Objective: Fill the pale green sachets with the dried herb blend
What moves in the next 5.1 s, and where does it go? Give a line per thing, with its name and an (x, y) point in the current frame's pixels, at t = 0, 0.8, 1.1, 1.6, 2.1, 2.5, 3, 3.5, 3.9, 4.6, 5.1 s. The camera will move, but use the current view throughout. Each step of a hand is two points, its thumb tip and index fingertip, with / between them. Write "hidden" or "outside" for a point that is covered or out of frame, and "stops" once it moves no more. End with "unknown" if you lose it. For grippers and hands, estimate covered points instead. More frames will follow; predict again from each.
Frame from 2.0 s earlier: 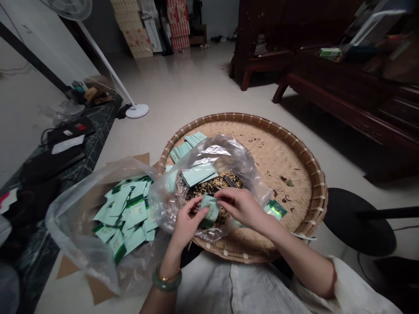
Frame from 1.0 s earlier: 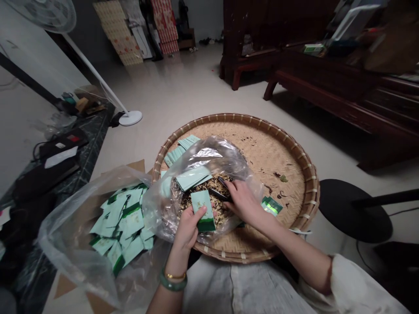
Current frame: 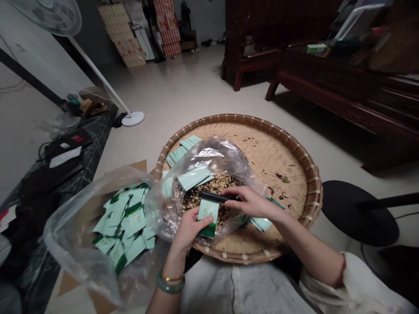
pale green sachet: (208, 217) (205, 209) (206, 211) (206, 211) (204, 207) (205, 211) (202, 206) (211, 217) (149, 204) hidden hidden
pale green sachet: hidden hidden hidden hidden hidden hidden hidden (195, 178) (195, 178) (189, 192) (205, 218)
black handheld heat sealer: (221, 199) (225, 195) (222, 195) (223, 196) (230, 196) (223, 196) (229, 185) stops
left hand: (216, 218)/(214, 211) (199, 208)/(203, 213) (200, 208)/(204, 215) (201, 209)/(201, 212) (198, 207)/(198, 211) (199, 206)/(199, 211) (195, 207)/(194, 211) (206, 211)/(205, 217) (155, 211)/(164, 201) (183, 206)/(175, 194) (201, 210)/(201, 211)
right hand: (224, 204)/(218, 197) (227, 204)/(219, 196) (225, 202)/(218, 196) (225, 204)/(219, 200) (230, 202)/(225, 204) (225, 204)/(220, 197) (233, 194)/(229, 186) (212, 192)/(219, 200) (207, 182)/(206, 187) (194, 188)/(189, 188) (212, 205)/(202, 198)

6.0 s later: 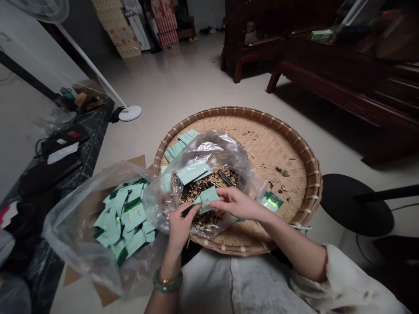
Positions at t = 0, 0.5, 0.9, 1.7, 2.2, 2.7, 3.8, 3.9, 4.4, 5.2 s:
pale green sachet: (205, 201) (206, 200) (202, 206) (188, 200) (189, 200) (196, 201) (194, 204) (192, 202) (191, 202) (196, 202)
left hand: (199, 206)/(198, 212) (210, 212)/(200, 193) (204, 211)/(200, 196) (192, 206)/(186, 195) (192, 206)/(186, 196) (196, 208)/(193, 196) (198, 207)/(191, 193) (196, 206)/(188, 193) (195, 206)/(188, 193) (199, 205)/(193, 192)
right hand: (208, 202)/(212, 206) (209, 199)/(216, 207) (215, 188)/(210, 197) (214, 217)/(201, 199) (214, 209)/(206, 203) (217, 198)/(217, 190) (217, 198)/(209, 195) (218, 208)/(212, 203) (218, 207)/(214, 207) (207, 189)/(198, 189)

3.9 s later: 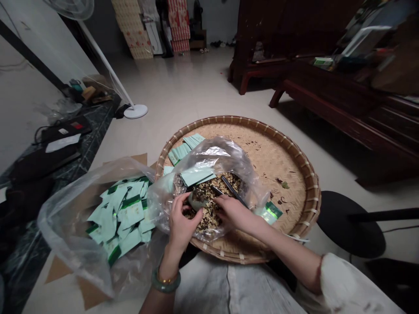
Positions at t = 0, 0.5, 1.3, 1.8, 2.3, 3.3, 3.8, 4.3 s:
pale green sachet: (196, 203) (195, 203) (199, 203) (200, 204) (201, 205) (207, 210) (212, 214) (212, 208)
left hand: (199, 207)/(192, 194) (197, 207)/(192, 194) (201, 207)/(197, 193) (202, 207)/(197, 194) (202, 209)/(199, 194) (207, 202)/(205, 206) (213, 204)/(211, 205) (222, 214)/(218, 211)
right hand: (219, 212)/(213, 207) (219, 211)/(214, 211) (214, 191)/(205, 190) (211, 199)/(209, 202) (211, 194)/(206, 194) (213, 200)/(222, 208) (214, 199)/(219, 200) (213, 192)/(219, 200)

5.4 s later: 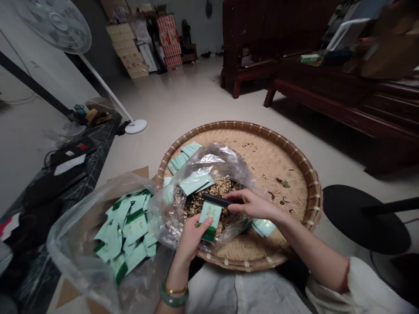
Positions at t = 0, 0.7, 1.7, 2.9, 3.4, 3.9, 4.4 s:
pale green sachet: (209, 221) (207, 216) (207, 215) (213, 224) (143, 218) hidden hidden
pale green sachet: hidden hidden (195, 182) (195, 182) (189, 186) (192, 192) (204, 217)
black handheld heat sealer: (223, 202) (229, 200) (223, 198) (234, 203) stops
left hand: (215, 218)/(214, 218) (201, 218)/(208, 226) (202, 215)/(209, 222) (207, 221)/(214, 231) (148, 227)/(165, 199) (180, 212)/(174, 198) (202, 217)/(203, 222)
right hand: (226, 210)/(220, 204) (230, 206)/(224, 204) (225, 205)/(221, 202) (213, 199)/(220, 207) (192, 196)/(191, 186) (198, 190)/(197, 193) (210, 211)/(200, 198)

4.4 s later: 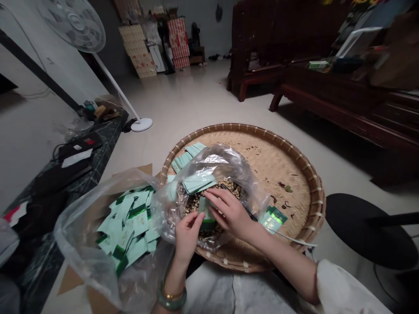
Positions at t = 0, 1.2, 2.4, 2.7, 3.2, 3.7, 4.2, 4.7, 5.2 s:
pale green sachet: (207, 215) (208, 213) (194, 210) (194, 209) (195, 210) (202, 211) (199, 214) (193, 212) (191, 210)
left hand: (204, 214)/(205, 219) (194, 211)/(199, 202) (197, 216)/(190, 202) (197, 215)/(190, 202) (198, 215)/(192, 202) (203, 218)/(203, 202) (204, 218)/(201, 203) (199, 214)/(191, 201) (194, 214)/(186, 201)
right hand: (213, 209)/(203, 195) (211, 210)/(212, 217) (216, 224)/(205, 207) (213, 229)/(203, 210) (217, 215)/(212, 214) (221, 217)/(212, 218) (210, 208)/(201, 207) (211, 203)/(205, 203) (211, 216)/(207, 217)

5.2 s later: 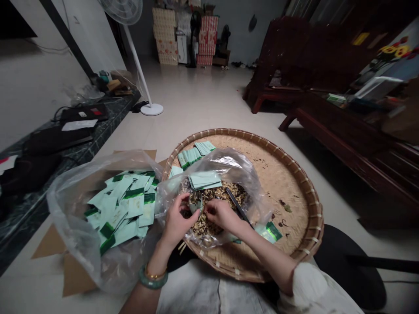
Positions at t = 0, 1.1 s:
left hand: (197, 209)/(190, 195) (201, 213)/(199, 198)
right hand: (210, 215)/(206, 215) (215, 200)/(209, 196)

